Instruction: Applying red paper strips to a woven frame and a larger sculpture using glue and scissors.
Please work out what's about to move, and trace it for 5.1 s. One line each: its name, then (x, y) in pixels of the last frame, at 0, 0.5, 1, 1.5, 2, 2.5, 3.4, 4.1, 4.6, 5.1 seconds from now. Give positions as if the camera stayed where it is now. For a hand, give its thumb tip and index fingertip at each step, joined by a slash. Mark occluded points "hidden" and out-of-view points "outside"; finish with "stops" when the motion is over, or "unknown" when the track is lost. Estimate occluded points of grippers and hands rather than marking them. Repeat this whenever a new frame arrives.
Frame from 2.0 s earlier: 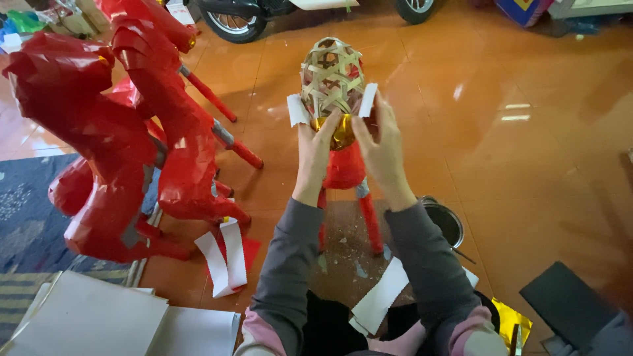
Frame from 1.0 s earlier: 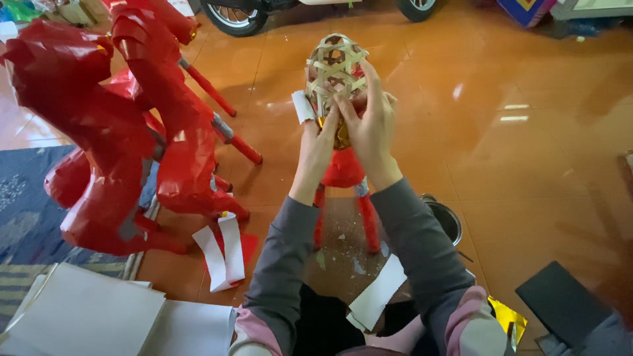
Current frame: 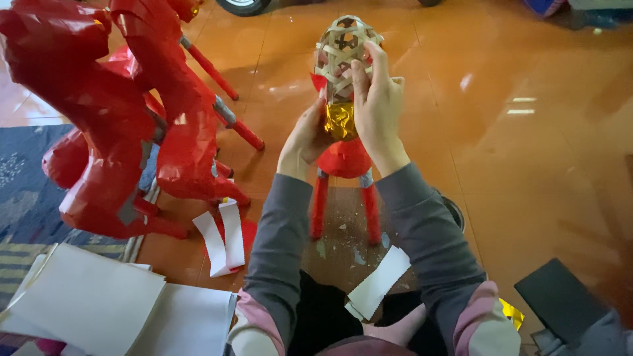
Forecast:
red paper horse with woven bamboo head: (345, 124) (345, 124) (345, 124) (345, 124) (345, 124) (345, 124) (345, 124) (350, 130) (354, 128) (318, 202)
left hand: (321, 92)/(342, 98) (320, 95)/(335, 98) (332, 95)/(342, 92) (311, 96)/(336, 92) (305, 92)/(308, 85) (335, 166)/(347, 139) (337, 166)/(350, 140) (279, 256)/(280, 248) (282, 282)/(282, 277) (320, 288)/(312, 291)
right hand: (352, 64)/(362, 45) (342, 67)/(360, 41) (346, 67)/(355, 41) (328, 46)/(334, 17) (363, 46)/(351, 60) (349, 147)/(350, 152) (363, 137)/(353, 153) (322, 197)/(332, 192) (327, 177)/(328, 180) (372, 191)/(367, 175)

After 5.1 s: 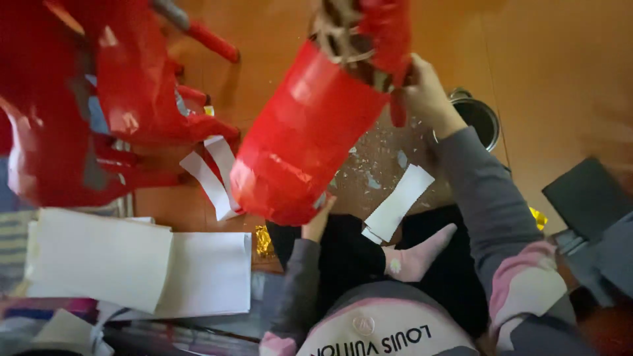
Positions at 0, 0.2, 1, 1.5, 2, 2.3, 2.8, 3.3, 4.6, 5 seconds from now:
red paper horse with woven bamboo head: (321, 109) (331, 107) (336, 110) (340, 121) stops
red paper strip with white back: (399, 202) (399, 202) (399, 202) (399, 202) (390, 202) (384, 194) (378, 194) (379, 195) (380, 193) (380, 188)
thin dark glue stick: hidden hidden hidden (469, 152) (466, 149) (457, 167) (427, 169) (391, 182) (396, 189) (388, 168)
left hand: (330, 199)/(321, 202) (346, 202)/(334, 187) (353, 207)/(348, 193) (380, 227)/(369, 217) (376, 217)/(373, 215) (375, 212)/(373, 208) (370, 212)/(368, 208) (372, 208)/(365, 206) (375, 206)/(372, 209) (376, 205)/(373, 208)
right hand: (393, 88)/(386, 66) (378, 79)/(374, 59) (403, 108)/(407, 79) (447, 171)/(455, 163) (472, 172)/(467, 168) (465, 180)/(461, 169) (436, 183)/(429, 178) (406, 203)/(399, 190) (415, 214)/(408, 195) (403, 193)/(395, 176)

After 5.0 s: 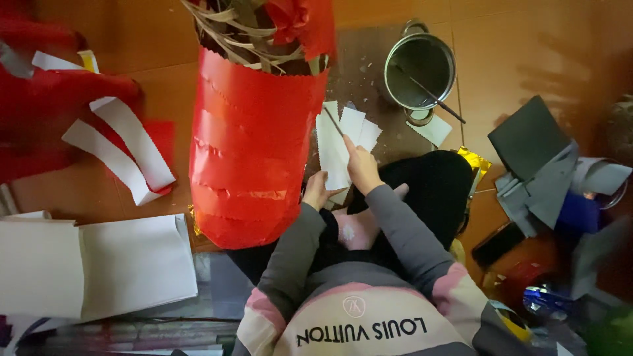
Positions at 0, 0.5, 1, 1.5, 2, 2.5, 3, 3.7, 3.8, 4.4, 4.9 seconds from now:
red paper strip with white back: (331, 144) (331, 146) (331, 142) (331, 141) (341, 159) (343, 235) (237, 183) (183, 91) (186, 93) (242, 86) (242, 87)
thin dark glue stick: (336, 126) (352, 126) (352, 195) (368, 191) (394, 140) (421, 87) stops
left hand: (327, 170)/(325, 170) (326, 171)/(324, 172) (327, 171)/(328, 171) (328, 164)/(321, 168) (331, 177)/(336, 178) (338, 204)/(336, 202) (179, 181)/(173, 166) outside outside outside/(188, 13) outside/(202, 8)
right hand: (355, 156)/(344, 137) (366, 158)/(360, 139) (373, 217)/(367, 206) (393, 215)/(386, 206) (378, 162)/(373, 142) (345, 199)/(343, 195) (350, 133)/(344, 133) (266, 53)/(260, 73) (261, 53)/(259, 77) (311, 65)/(317, 86) (309, 55)/(316, 74)

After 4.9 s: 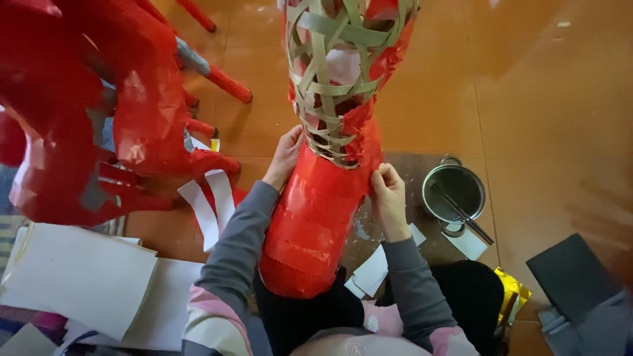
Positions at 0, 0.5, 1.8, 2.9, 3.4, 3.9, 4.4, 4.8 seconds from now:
red paper horse with woven bamboo head: (331, 158) (331, 158) (328, 161) (332, 183) stops
red paper strip with white back: (373, 270) (373, 270) (373, 270) (373, 270) (373, 270) (387, 243) (371, 241) (370, 249)
thin dark glue stick: (463, 214) (463, 214) (463, 214) (463, 214) (462, 211) (450, 229) (438, 232) (382, 238)
left hand: (310, 130)/(319, 136) (324, 137)/(326, 121) (299, 134)/(312, 133) (344, 305)/(353, 301) (379, 280)/(371, 269) (370, 264)/(369, 260) (368, 261)/(368, 254) (370, 260)/(358, 257)
right hand: (373, 168)/(376, 180) (376, 172)/(374, 183) (363, 177)/(367, 152) (403, 241)/(405, 236) (473, 230)/(474, 226) (455, 249)/(456, 238) (441, 243)/(437, 240) (396, 262)/(387, 244)

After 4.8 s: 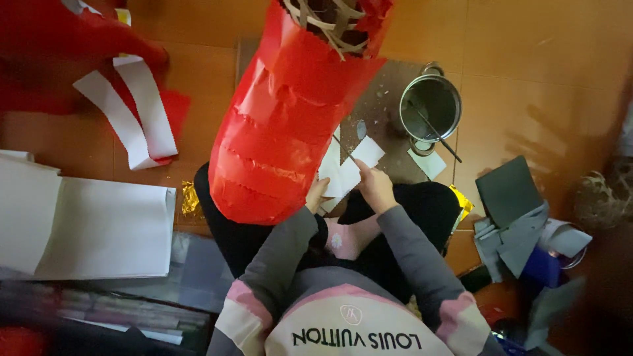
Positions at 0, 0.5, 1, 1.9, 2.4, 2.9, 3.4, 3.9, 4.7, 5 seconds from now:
red paper horse with woven bamboo head: (295, 89) (295, 89) (295, 89) (295, 89) (295, 89) (295, 89) (295, 89) (295, 89) (320, 41) (321, 55)
red paper strip with white back: (331, 163) (330, 165) (329, 163) (339, 147) (346, 149) (336, 126) (312, 32) (320, 36) (338, 55) (340, 65)
thin dark glue stick: (348, 153) (347, 195) (354, 221) (345, 146) (399, 132) (424, 129) (448, 125) stops
left hand: (332, 174)/(318, 170) (326, 173)/(329, 176) (323, 175)/(320, 178) (326, 191)/(333, 180) (355, 167)/(352, 169) (266, 120)/(266, 110) outside outside outside outside
right hand: (362, 179)/(354, 160) (361, 223)/(359, 212) (363, 240)/(360, 229) (365, 177)/(359, 160) (410, 143)/(407, 125) (403, 114)/(405, 106) (389, 19)/(384, 24) (367, 28)/outside (417, 5)/outside outside

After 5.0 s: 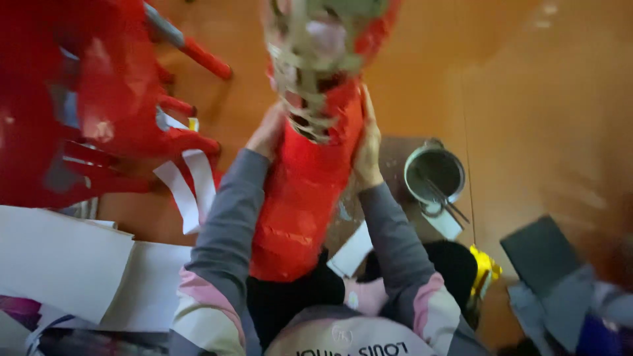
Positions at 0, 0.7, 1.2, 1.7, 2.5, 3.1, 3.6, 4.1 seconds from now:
red paper strip with white back: (316, 153) (329, 121) stops
curled white-backed paper strip: (180, 196) (180, 196) (180, 196) (180, 196) (179, 195) (175, 208) stops
flat red paper piece: (219, 189) (219, 189) (219, 189) (219, 189) (219, 189) (219, 189) (212, 203) (217, 193)
left hand: (282, 89)/(292, 71) (188, 231)/(208, 225) (321, 298)/(329, 306) (213, 263)/(208, 255) (198, 220)/(175, 227) (228, 215)/(200, 210) (226, 213)/(198, 211) (206, 219)/(181, 211)
right hand: (371, 113)/(363, 84) (386, 237)/(387, 231) (445, 225)/(452, 223) (467, 221)/(478, 221) unknown

